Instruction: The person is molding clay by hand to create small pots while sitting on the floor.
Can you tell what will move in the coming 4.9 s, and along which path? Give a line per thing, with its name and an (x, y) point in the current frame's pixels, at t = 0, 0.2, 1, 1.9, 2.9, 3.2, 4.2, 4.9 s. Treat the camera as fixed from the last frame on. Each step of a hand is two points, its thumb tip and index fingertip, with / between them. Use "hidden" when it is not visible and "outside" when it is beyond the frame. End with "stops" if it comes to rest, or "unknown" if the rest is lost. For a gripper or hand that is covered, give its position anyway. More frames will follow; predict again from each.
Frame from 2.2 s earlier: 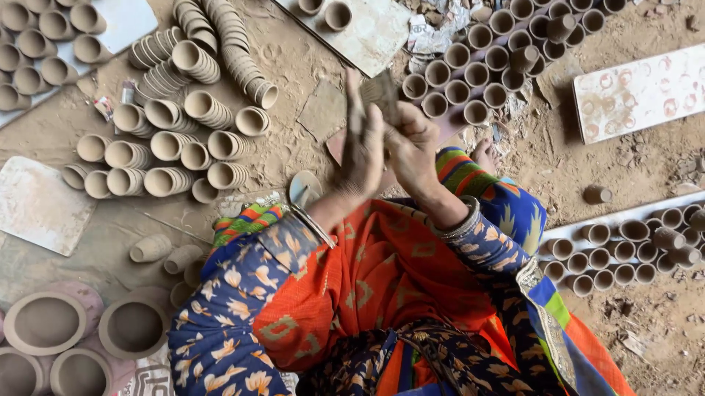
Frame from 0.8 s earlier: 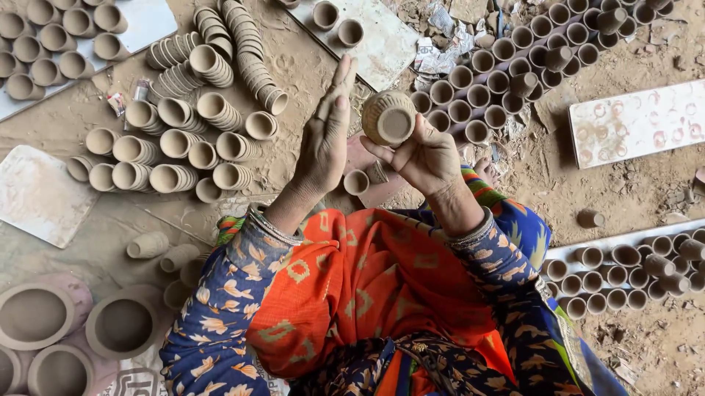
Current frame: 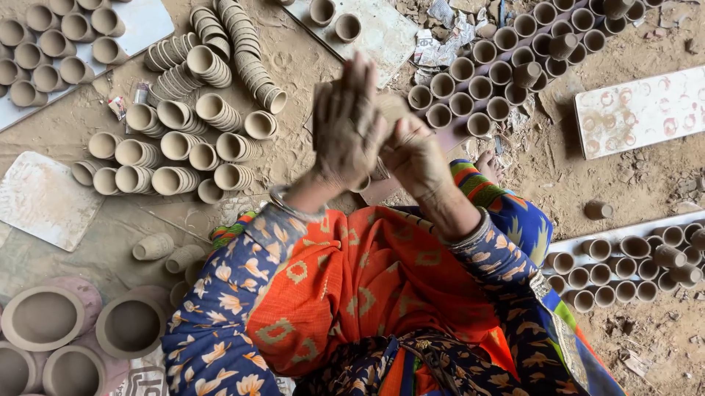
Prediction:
small ribbed clay pot: (392, 113) hidden hidden (379, 110) (395, 115) (368, 124) (363, 128) (369, 117)
dusty piece of sandpaper: (324, 112) (333, 112) (335, 108) (339, 107) (323, 124) (339, 121) (340, 112) (342, 137)
left hand: (380, 114)/(368, 62) (403, 129)/(405, 81) (410, 134)/(419, 87) (316, 86)/(348, 60) (390, 132)/(385, 92) (344, 99)/(363, 96) (322, 90)/(362, 90) (328, 99)/(359, 89)
right hand: (394, 122)/(380, 111) (397, 126)/(383, 123) (402, 121)/(389, 107) (396, 130)/(386, 118) (394, 124)/(385, 114) (385, 146)/(374, 136) (378, 154)/(367, 135) (398, 114)/(384, 97)

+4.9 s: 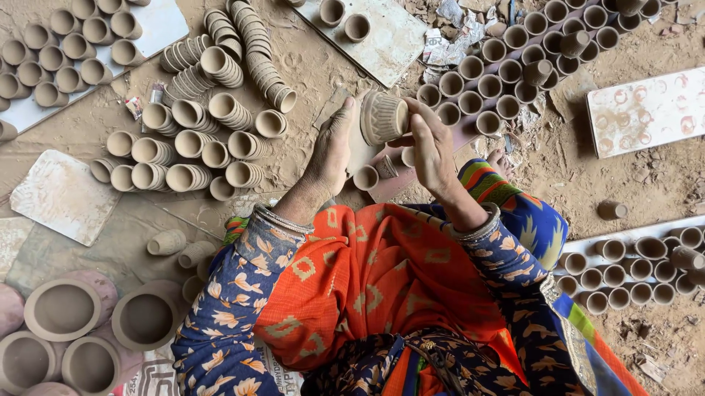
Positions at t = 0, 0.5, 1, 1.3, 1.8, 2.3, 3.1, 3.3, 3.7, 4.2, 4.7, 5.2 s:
small ribbed clay pot: (384, 118) (434, 137) (424, 147) (418, 151) (417, 161) (408, 170) (394, 185) hidden hidden hidden (389, 185) (396, 185)
dusty piece of sandpaper: (357, 137) (324, 103) (339, 118) (363, 140) (391, 158) (395, 160) (401, 163) hidden hidden hidden (388, 176) (395, 172)
left hand: (344, 100)/(374, 89) (328, 111)/(333, 65) (354, 134)/(337, 69) (373, 155)/(371, 90) (422, 204)/(447, 167) (409, 165)/(425, 130) (404, 160)/(415, 135) (393, 151)/(393, 122) (398, 181)/(401, 150) (384, 173)/(387, 148) (384, 153)/(401, 138) (383, 150)/(404, 145)
right hand: (414, 115)/(400, 97) (448, 97)/(406, 135) (417, 113)/(393, 159) (414, 114)/(383, 158) (385, 137)/(365, 156) (398, 133)/(389, 147) (399, 172)/(404, 172) (398, 177)/(398, 174) (391, 180)/(390, 173) (391, 189)/(396, 182) (388, 187)/(397, 170) (392, 189)/(408, 190)

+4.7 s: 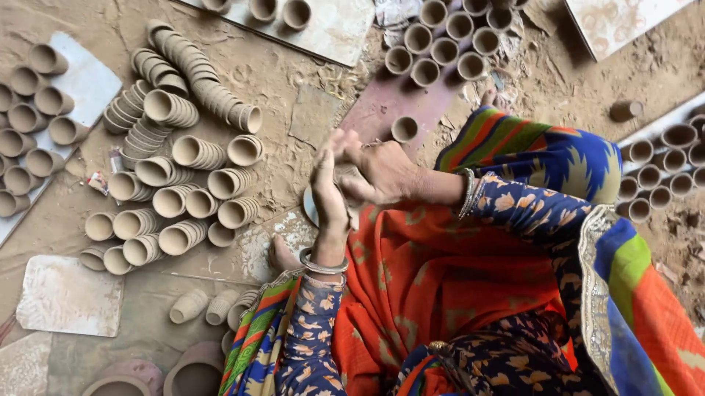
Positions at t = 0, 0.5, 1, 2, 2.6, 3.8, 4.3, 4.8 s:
small ribbed clay pot: (348, 179) (354, 177) (361, 178) (375, 181) (392, 149) hidden (398, 159) (402, 153)
dusty piece of sandpaper: (340, 173) (348, 165) hidden hidden (316, 140) (353, 161) (314, 142) (327, 151)
left hand: (326, 153)/(340, 130) (327, 148)/(348, 135) (347, 153)/(355, 129) (358, 135)/(376, 125) (314, 136)/(320, 115) (418, 176)/(404, 134) (305, 149)/(302, 134) (362, 174)/(356, 155)
right hand: (347, 183)/(351, 161) (351, 184)/(369, 177) (368, 180)/(363, 163) (383, 147)/(364, 164) (393, 111)/(369, 161) (395, 142)/(383, 130) (392, 126)/(370, 146) (386, 164)/(381, 137)

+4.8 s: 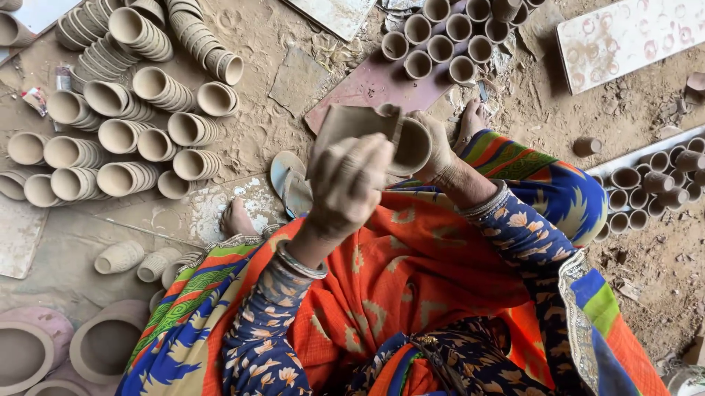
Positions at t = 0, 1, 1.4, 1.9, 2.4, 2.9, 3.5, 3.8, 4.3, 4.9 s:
small ribbed clay pot: (408, 146) (388, 158) (385, 163) (390, 156) (390, 142) (387, 157) (375, 139) (384, 159) (388, 143) (385, 159)
dusty piece of sandpaper: (352, 128) (356, 162) (363, 172) (378, 178) (378, 182) (350, 152) (355, 147) (366, 173) (375, 178) (360, 159)
left hand: (382, 160)/(386, 139) (398, 180)/(396, 172) (392, 175)/(398, 166) (397, 173)/(398, 170) (391, 168)/(400, 157) (386, 179)/(388, 166) (388, 160)/(387, 159) (395, 188)/(394, 172) (391, 173)/(401, 164) (374, 172)/(373, 160)
right hand: (389, 154)/(390, 125) (398, 131)/(389, 137) (384, 147)/(378, 142) (391, 133)/(380, 138) (388, 123)/(377, 127) (388, 121)/(379, 147) (387, 110)/(377, 129) (382, 136)/(376, 141) (387, 125)/(370, 132) (377, 119)/(373, 140)

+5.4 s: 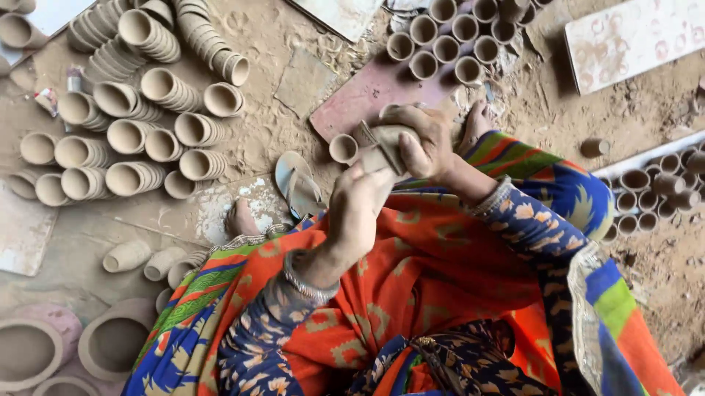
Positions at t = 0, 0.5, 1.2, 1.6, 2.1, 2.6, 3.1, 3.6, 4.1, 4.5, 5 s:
small ribbed clay pot: (391, 147) (375, 169) (433, 131) (441, 142) (370, 149) (406, 102) (410, 152) (408, 160) (412, 164) (405, 173) (399, 163)
dusty piece of sandpaper: (377, 168) (364, 181) (330, 125) (323, 138) (347, 125) (315, 138) (309, 145) (318, 142) (368, 149) (375, 177) (365, 153)
left hand: (399, 183)/(401, 157) (384, 188)/(382, 169) (329, 145)/(334, 137) (315, 148)/(320, 125) (337, 136)/(356, 112) (294, 136)/(304, 111) (285, 142)/(299, 114) (294, 146)/(308, 119) (394, 183)/(396, 153) (408, 198)/(416, 177) (392, 187)/(404, 168)
right hand: (396, 133)/(381, 122) (377, 136)/(368, 143) (447, 92)/(412, 118) (439, 103)/(408, 147) (376, 158)/(370, 130) (394, 115)/(392, 93) (424, 111)/(390, 123) (409, 122)/(380, 156) (414, 126)/(393, 137) (412, 151)/(395, 155) (407, 132)/(389, 139)

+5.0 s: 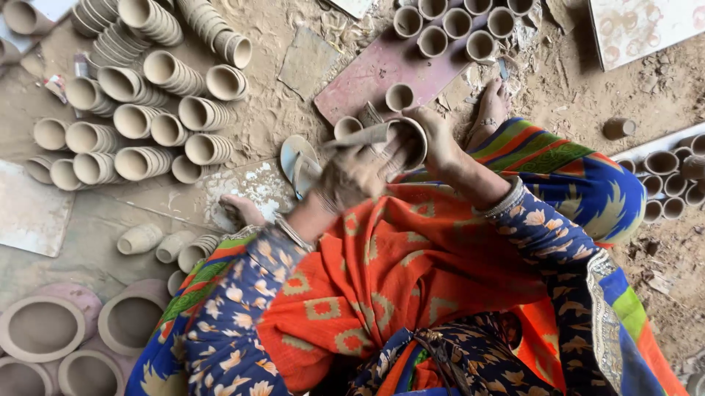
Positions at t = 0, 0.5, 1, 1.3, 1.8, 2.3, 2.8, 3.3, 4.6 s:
small ribbed clay pot: (405, 144) (396, 154) (430, 128) (433, 131) (423, 132) (405, 140) (420, 128) (418, 121) (396, 126)
dusty piece of sandpaper: (366, 136) (356, 147) (320, 125) (349, 140) (378, 150) (383, 148) (343, 118) (359, 115) (365, 122)
left hand: (395, 170)/(407, 150) (387, 178)/(399, 156) (329, 151)/(341, 129) (350, 157)/(357, 119) (415, 185)/(426, 156) (421, 189)/(439, 165) (378, 169)/(386, 143) (384, 167)/(382, 131) (373, 153)/(368, 114)
right hand: (413, 110)/(394, 118) (400, 137)/(392, 122) (445, 90)/(406, 110) (449, 88)/(406, 113) (441, 98)/(411, 107) (406, 130)/(400, 123) (433, 99)/(404, 109) (439, 94)/(412, 97) (420, 118)/(381, 113)

